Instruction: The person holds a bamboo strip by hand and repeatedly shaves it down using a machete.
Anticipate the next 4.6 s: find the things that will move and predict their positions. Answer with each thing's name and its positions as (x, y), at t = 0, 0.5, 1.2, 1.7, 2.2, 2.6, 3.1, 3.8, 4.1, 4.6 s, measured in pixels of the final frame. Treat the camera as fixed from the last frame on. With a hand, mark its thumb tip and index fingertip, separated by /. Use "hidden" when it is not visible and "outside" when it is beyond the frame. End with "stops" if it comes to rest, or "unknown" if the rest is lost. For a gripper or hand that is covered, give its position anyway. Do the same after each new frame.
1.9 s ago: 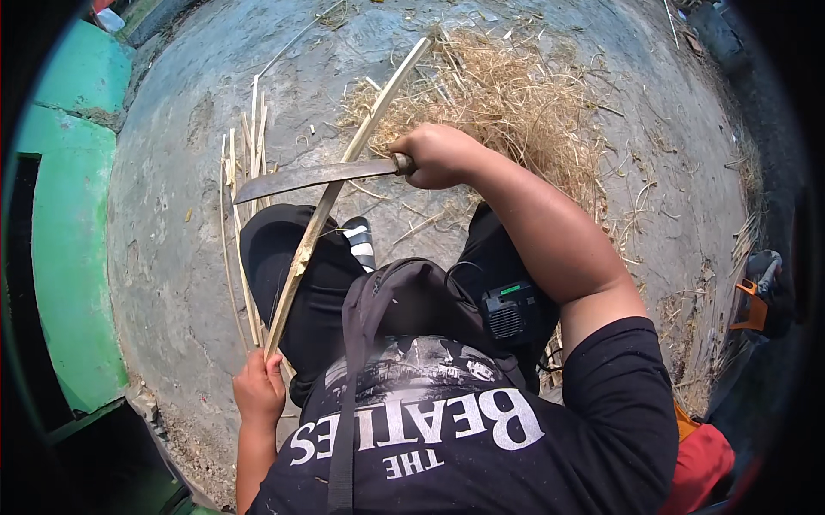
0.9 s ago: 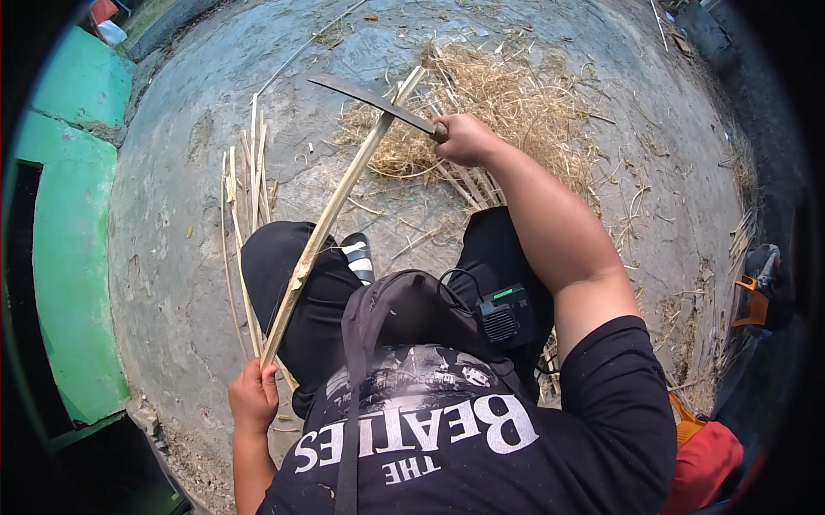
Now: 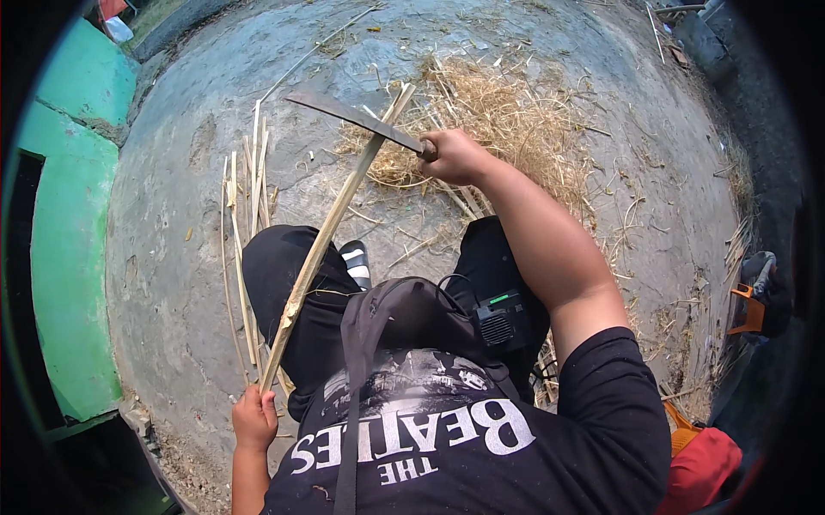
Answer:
machete: (370, 122) (383, 112) (457, 64) (327, 192) (345, 154) (382, 111) (337, 169) (366, 126) (394, 107) (389, 101)
long bamboo strip: (316, 254) (318, 255) (306, 230) (315, 223) (317, 222) (321, 225) (316, 237) stops
left hand: (271, 393)/(264, 394) (270, 384)/(264, 386) (274, 358)/(279, 368) (280, 316)/(276, 332) (284, 318)/(276, 335) (284, 320)/(274, 336) (284, 341)/(277, 353) (280, 335)/(270, 344) stops
right hand: (423, 166)/(422, 156) (437, 158)/(437, 147) (450, 118)/(456, 125) (394, 190)/(397, 181) (407, 175)/(408, 170) (426, 151)/(426, 150) (406, 187)/(405, 179) (420, 162)/(419, 157) (439, 148)/(438, 146) (433, 152)/(433, 150)

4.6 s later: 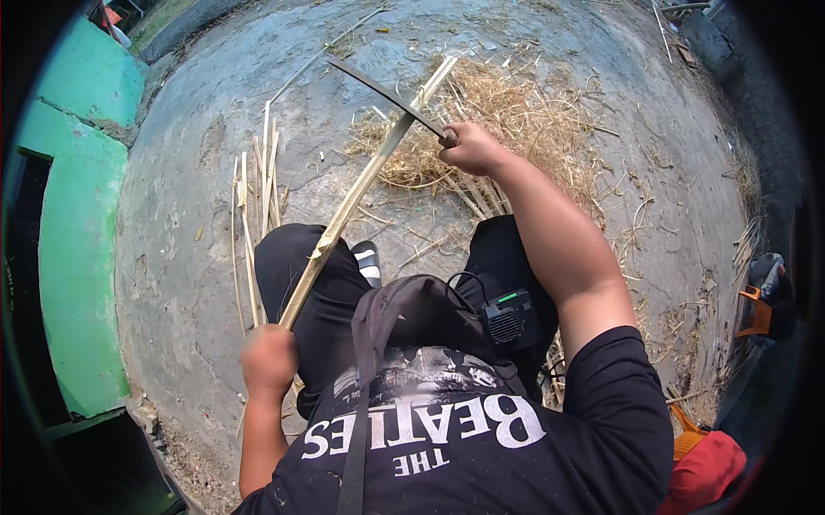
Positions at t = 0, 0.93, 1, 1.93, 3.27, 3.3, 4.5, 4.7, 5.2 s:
machete: (398, 103) (356, 189) (375, 144) (406, 92) (376, 122) (365, 136) (358, 140) (360, 162) (397, 104)
long bamboo strip: (325, 242) (316, 262) (316, 261) (322, 258) (317, 255) (317, 254) (317, 248) stops
left hand: (289, 332)/(279, 338) (284, 362)/(274, 364) (284, 361)/(275, 363) (285, 359)/(276, 361) (279, 355)/(279, 367) (279, 355)/(279, 368) (290, 348)/(284, 366) (290, 348)/(282, 365) (283, 346)/(278, 363)
right hand: (443, 154)/(443, 151) (434, 179)/(428, 171) (445, 168)/(438, 160) (447, 140)/(447, 140) (426, 162)/(426, 157) (425, 165)/(425, 158) (422, 169)/(419, 161) (430, 177)/(424, 170) (442, 149)/(437, 142)

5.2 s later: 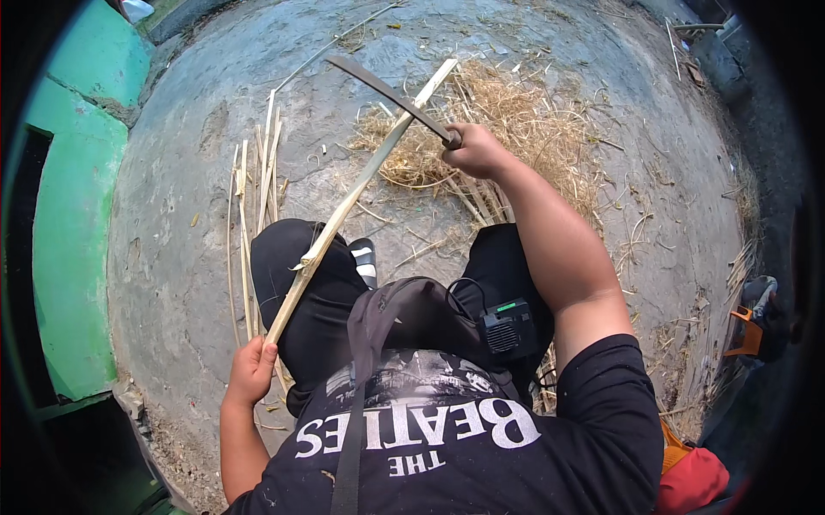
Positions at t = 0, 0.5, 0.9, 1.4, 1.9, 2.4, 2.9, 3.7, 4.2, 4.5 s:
machete: (402, 103) (421, 97) (412, 99) (443, 65) (466, 70) (422, 88) (407, 91) (371, 122) (348, 185) (340, 183)
long bamboo strip: (318, 247) (320, 248) (319, 247) (321, 236) (321, 235) (316, 237) (314, 242) (305, 229) (329, 226) (319, 234)
left hand: (274, 343)/(268, 361) (275, 341)/(265, 359) (279, 341)/(269, 356) (280, 341)/(269, 353) (276, 340)/(265, 346) (273, 340)/(259, 347) (277, 341)/(263, 350) (274, 326)/(272, 333) (287, 313)/(283, 318) (281, 330)/(277, 338)
right hand: (445, 151)/(440, 144) (453, 145)/(458, 145) (453, 148)/(451, 142) (455, 129)/(460, 125) (473, 125)/(469, 118) (456, 142)/(454, 138) (459, 136)/(459, 130) (423, 163)/(439, 154) (419, 188)/(418, 180) (410, 199)/(407, 190)

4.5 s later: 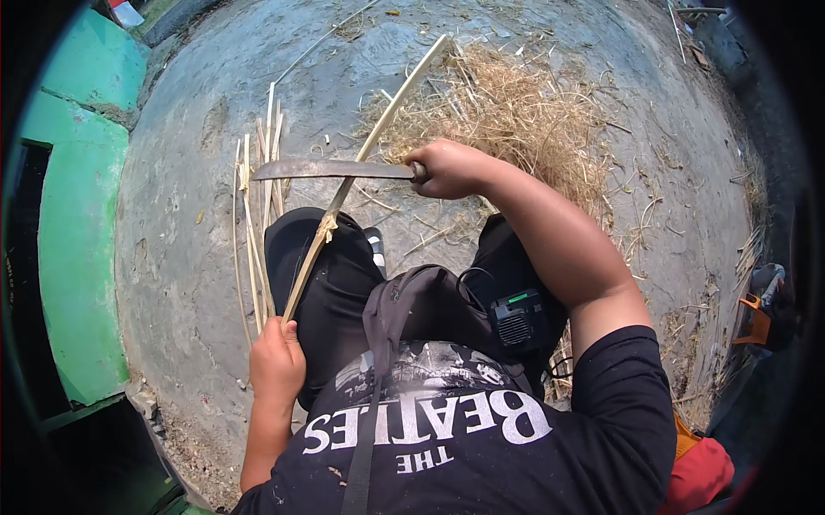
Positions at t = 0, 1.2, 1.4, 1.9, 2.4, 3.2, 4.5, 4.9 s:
machete: (348, 169) (365, 140) (363, 144) (350, 158) (356, 160) (363, 140) (390, 113) (372, 134)
right hand: (420, 185)/(417, 175) (431, 179)/(427, 169) (427, 175)/(429, 162) (429, 172)/(440, 155) (431, 171)/(429, 161) (439, 164)/(436, 155) (447, 151)/(445, 146) (441, 164)/(435, 156)

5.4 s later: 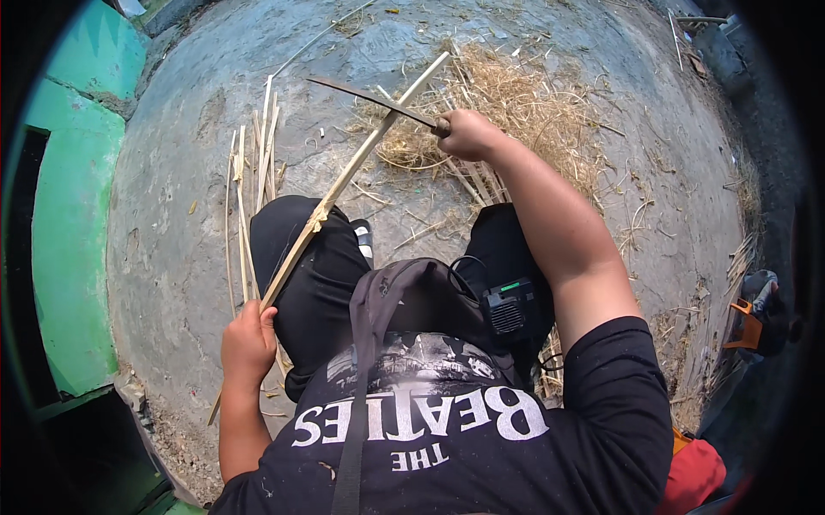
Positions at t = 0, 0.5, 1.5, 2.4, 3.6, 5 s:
machete: (387, 104) (366, 109) (396, 94) (404, 78) (464, 49) (469, 51)
long bamboo strip: (317, 216) (310, 215) (314, 222) (315, 216) (314, 224) (292, 215)
left hand: (271, 308)/(261, 315) (270, 311)/(261, 322) (269, 316)/(261, 320) (274, 310)/(268, 318) (262, 339)/(257, 351) (241, 337)/(239, 345)
right hand: (444, 144)/(440, 138) (429, 149)/(426, 138) (453, 136)/(450, 132) (456, 118)/(459, 118) (482, 109)/(482, 106) (483, 114)/(480, 108)

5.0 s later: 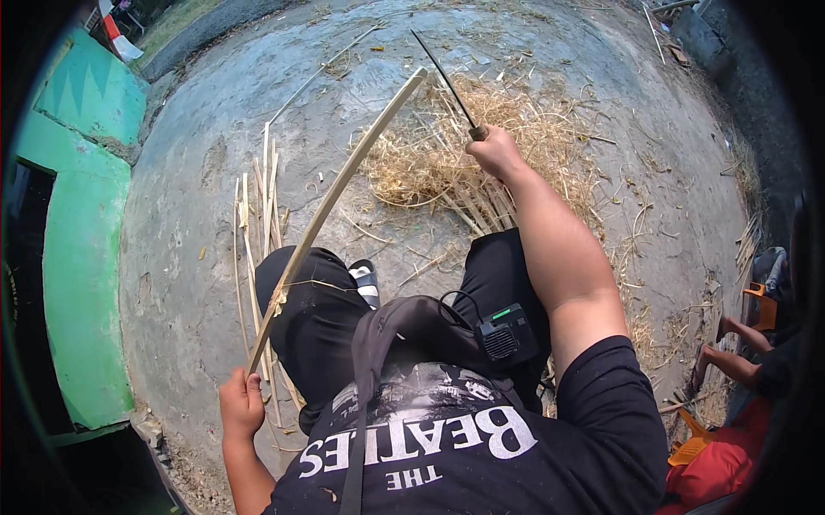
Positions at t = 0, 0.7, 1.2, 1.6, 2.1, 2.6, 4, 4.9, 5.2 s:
machete: (450, 85) (366, 129) (348, 146) (366, 138) (377, 126) (353, 154) (350, 178) (351, 174) (342, 194)
long bamboo strip: (297, 259) (323, 195) (341, 202) (343, 195) (349, 193) (350, 198) (326, 259) stops
left hand: (255, 374)/(253, 382) (293, 245)/(280, 261) (308, 251)/(299, 261) (303, 270)/(298, 282) (307, 283)/(302, 298) (313, 285)/(303, 300) (292, 353)/(285, 353) (290, 345)/(284, 356) (291, 346)/(284, 358)
right hand: (469, 146)/(467, 140) (423, 160)/(429, 156) (416, 167)/(415, 159) (432, 164)/(435, 159) (430, 165)/(427, 160) (423, 175)/(412, 168) (417, 195)/(412, 190) (423, 189)/(417, 182) (416, 199)/(411, 191)

